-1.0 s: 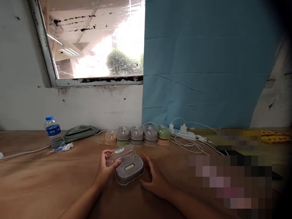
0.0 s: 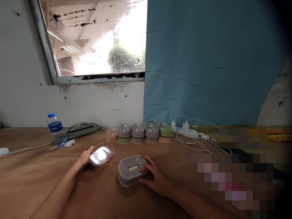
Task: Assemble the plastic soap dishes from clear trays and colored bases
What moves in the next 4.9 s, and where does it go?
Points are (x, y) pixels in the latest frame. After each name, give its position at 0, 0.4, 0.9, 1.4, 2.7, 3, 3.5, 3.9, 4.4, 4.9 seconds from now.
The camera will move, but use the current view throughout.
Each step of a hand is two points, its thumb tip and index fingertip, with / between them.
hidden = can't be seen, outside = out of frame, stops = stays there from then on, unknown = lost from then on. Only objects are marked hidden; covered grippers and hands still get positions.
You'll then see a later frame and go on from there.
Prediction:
clear plastic soap dish lid: (102, 154) (116, 158) (118, 157) stops
grey slotted soap dish tray: (133, 169) (133, 163) (136, 163) (132, 155) (101, 135) (100, 135) (101, 134) (98, 135) stops
cream soap dish base: (132, 181) (134, 173) (138, 173) (139, 170) (141, 161) (142, 161) (142, 160) (143, 160) (141, 162) (103, 143)
left hand: (95, 146)/(94, 154) (117, 160)/(117, 150) (129, 179)/(134, 169) (122, 164)/(125, 160) (104, 139)/(100, 138) (101, 140)/(99, 138) (102, 137)/(100, 133) (128, 166)/(130, 157) (131, 178)/(134, 171) (107, 153)/(106, 153)
right hand: (142, 180)/(142, 174) (142, 174)/(142, 168) (145, 176)/(147, 152) (147, 179)/(145, 152) (147, 164)/(148, 151) (147, 165)/(149, 152) (147, 164)/(149, 151) (149, 165)/(149, 150) (149, 170)/(146, 150) (148, 160)/(148, 157)

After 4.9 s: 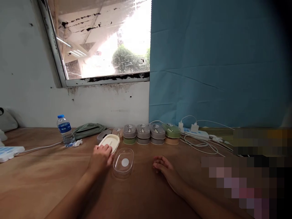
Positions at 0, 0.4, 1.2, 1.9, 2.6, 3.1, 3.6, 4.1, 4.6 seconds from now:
clear plastic soap dish lid: (123, 161) (123, 161) (123, 161) (123, 161) (123, 157) (103, 155) (93, 151) (90, 153) (90, 153)
cream soap dish base: (109, 144) (96, 152) (95, 150) (96, 148) (146, 161) (148, 158) (148, 159) (153, 157) (152, 157)
left hand: (113, 154)/(112, 154) (96, 159)/(95, 159) (96, 158)/(95, 158) (98, 154)/(98, 154) (134, 172)/(133, 158) (101, 164)/(102, 165) (93, 159)/(95, 159) (113, 147)/(114, 137) (115, 143)/(120, 133)
right hand: (155, 163)/(155, 159) (155, 164)/(155, 163) (154, 165)/(155, 164) (154, 168)/(153, 166) (150, 172)/(144, 169) (152, 169)/(147, 165) (153, 170)/(148, 165) (156, 167)/(151, 163) (158, 168)/(152, 164)

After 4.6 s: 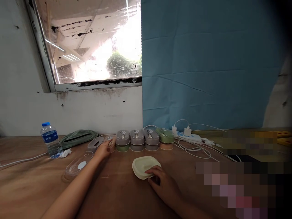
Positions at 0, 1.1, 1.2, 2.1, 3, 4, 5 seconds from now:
clear plastic soap dish lid: (79, 165) (79, 165) (79, 165) hidden (79, 156) (73, 166) (73, 166)
grey slotted soap dish tray: (95, 144) (99, 142) (99, 142) (93, 144) (89, 145) stops
cream soap dish base: (146, 167) (142, 160) (142, 162) (141, 166) (142, 166) (101, 153) (104, 144)
clear plastic soap dish lid: (109, 141) (142, 190) (142, 190) (142, 190) (142, 190) (138, 192) (139, 191)
peach slotted soap dish tray: (110, 144) (142, 194) (142, 194) (142, 194) (142, 194) (139, 197) (139, 195)
left hand: (107, 151)/(112, 140) (106, 147)/(106, 143) (102, 147)/(102, 144) (93, 148)/(89, 143) (90, 158)/(80, 147) (99, 163)/(103, 162) (111, 152)/(113, 147)
right hand: (152, 179)/(145, 174) (152, 170)/(148, 164) (152, 170)/(148, 164) (152, 171)/(148, 165) (151, 171)/(147, 164) (150, 178)/(146, 166) (148, 181)/(145, 170)

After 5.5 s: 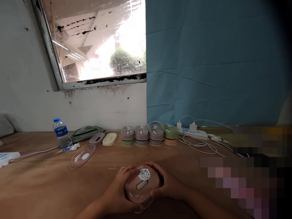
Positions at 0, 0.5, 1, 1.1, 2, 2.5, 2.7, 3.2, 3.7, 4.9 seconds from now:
clear plastic soap dish lid: (142, 182) (135, 164) (126, 163) (127, 162) (82, 150) (84, 153) (84, 153) (85, 153) (87, 154) (87, 154)
peach slotted soap dish tray: (142, 186) (141, 189) (140, 187) (140, 186) (140, 186) (140, 187) (140, 187) (140, 187) (141, 184) (98, 134)
cream soap dish base: (142, 200) (140, 204) (139, 202) (140, 201) (139, 200) (139, 201) (139, 201) (139, 202) (140, 198) (142, 183)
left hand: (140, 212)/(139, 171) (124, 165)/(127, 162) (120, 181)/(124, 176) (122, 189)/(127, 180) (78, 157)/(80, 155) (81, 162)/(83, 159) (82, 162)/(84, 157) (83, 163)/(84, 160) (118, 179)/(119, 154) (101, 136)/(93, 132)
right hand: (153, 197)/(146, 164) (154, 204)/(148, 157) (152, 203)/(144, 166) (152, 203)/(144, 167) (152, 203)/(144, 172) (152, 204)/(144, 173) (152, 205)/(144, 173) (153, 206)/(144, 171) (153, 202)/(146, 162) (152, 201)/(145, 164)

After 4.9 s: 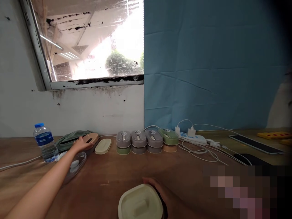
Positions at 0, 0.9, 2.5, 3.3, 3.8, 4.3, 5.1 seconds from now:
cream soap dish base: (141, 204) (141, 201) hidden hidden hidden (141, 208) (104, 139)
left hand: (93, 143)/(84, 138) (92, 144)/(87, 143) (93, 148)/(90, 141) unknown

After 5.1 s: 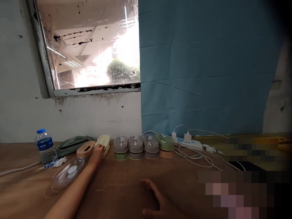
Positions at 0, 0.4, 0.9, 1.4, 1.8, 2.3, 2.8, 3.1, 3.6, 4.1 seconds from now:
left hand: (105, 149)/(106, 149) (103, 153)/(104, 151) (103, 157)/(103, 153) (102, 157)/(103, 153) (102, 157)/(104, 153) (103, 157)/(105, 152) (107, 151)/(106, 150) (108, 152)/(107, 150) (105, 155)/(104, 152) (112, 154)/(108, 144)
right hand: (145, 216)/(142, 181) (146, 213)/(142, 181) (146, 210)/(142, 181) stops

